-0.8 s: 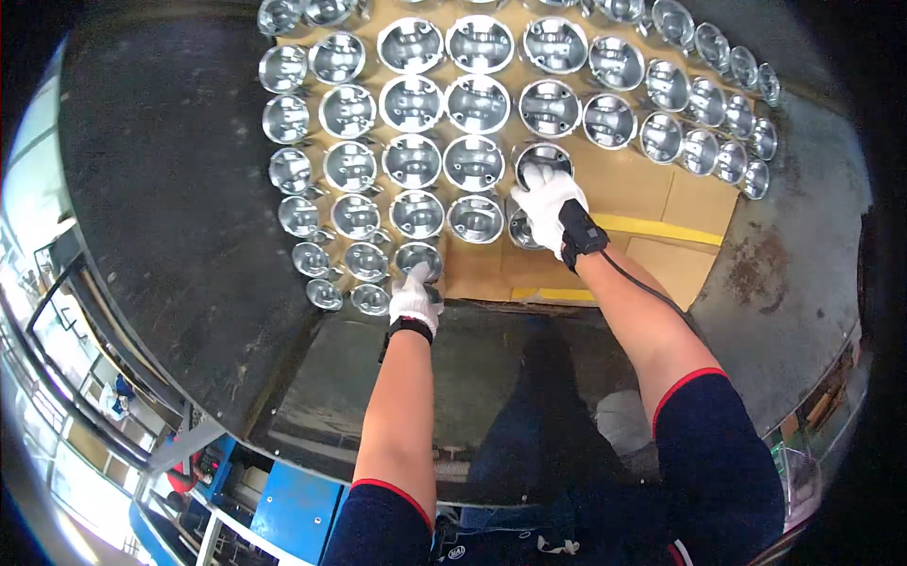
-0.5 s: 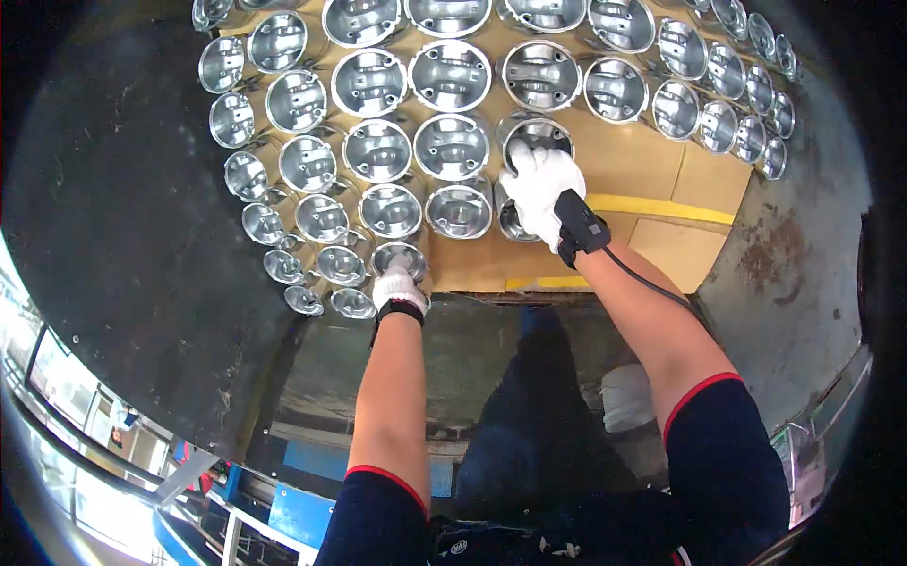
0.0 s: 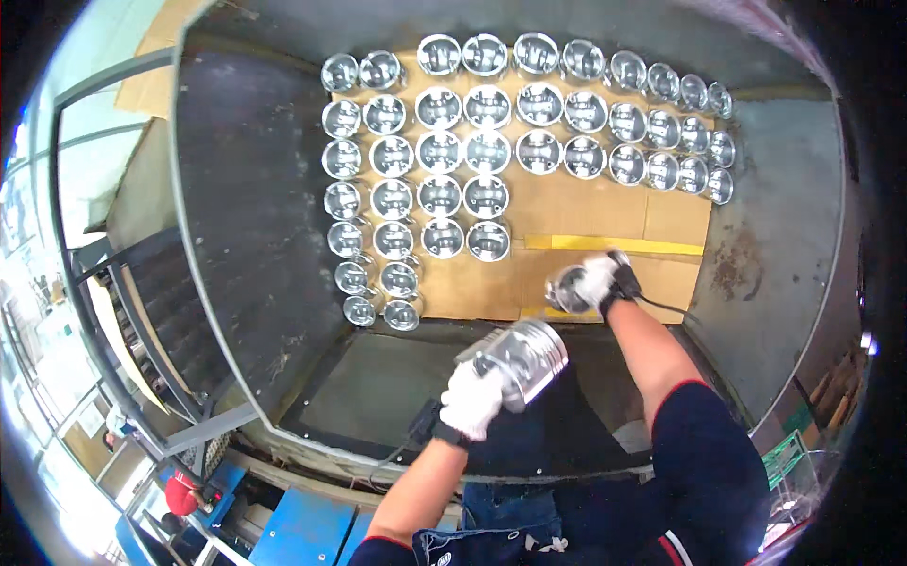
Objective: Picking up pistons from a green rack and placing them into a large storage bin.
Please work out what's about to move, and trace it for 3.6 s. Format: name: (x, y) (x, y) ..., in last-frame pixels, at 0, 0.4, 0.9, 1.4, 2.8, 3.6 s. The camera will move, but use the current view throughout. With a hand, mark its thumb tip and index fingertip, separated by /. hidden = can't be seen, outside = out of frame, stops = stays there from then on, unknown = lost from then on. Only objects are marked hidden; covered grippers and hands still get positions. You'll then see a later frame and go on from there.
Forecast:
pair of silver pistons: (581, 286) (638, 403) (597, 562) outside (657, 554) (657, 554)
pair of silver pistons: (513, 362) outside outside outside outside outside
left hand: (505, 373)/(500, 358) (472, 545)/(450, 501) (465, 565)/(456, 538) (526, 565)/(525, 543) (685, 549)/(694, 534) outside
right hand: (577, 273)/(583, 274) (654, 410)/(661, 392) outside/(616, 557) outside outside/(672, 564) (680, 560)/(686, 549)

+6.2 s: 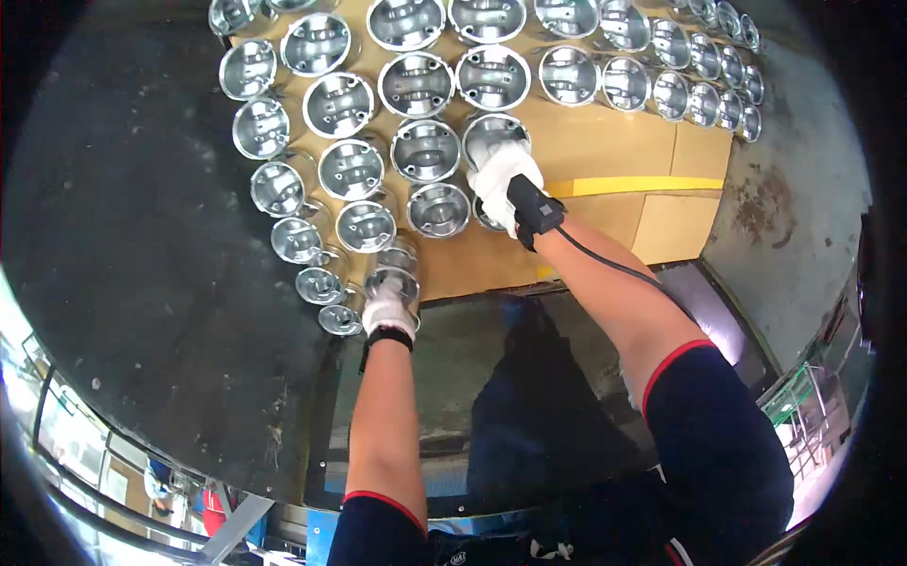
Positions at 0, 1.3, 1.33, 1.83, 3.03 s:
pair of silver pistons: (495, 167) (652, 544) (654, 547) (699, 546) (760, 485)
pair of silver pistons: (393, 277) (471, 524) (471, 518) (569, 523) (762, 508)
left hand: (384, 292)/(376, 285) (456, 539)/(444, 531) (451, 535)/(439, 528) (571, 543)/(565, 537) (762, 507)/(766, 504)
right hand: (470, 193)/(470, 182) (651, 551)/(659, 547) (653, 554)/(662, 549) (697, 554)/(705, 550) (771, 488)/(772, 474)

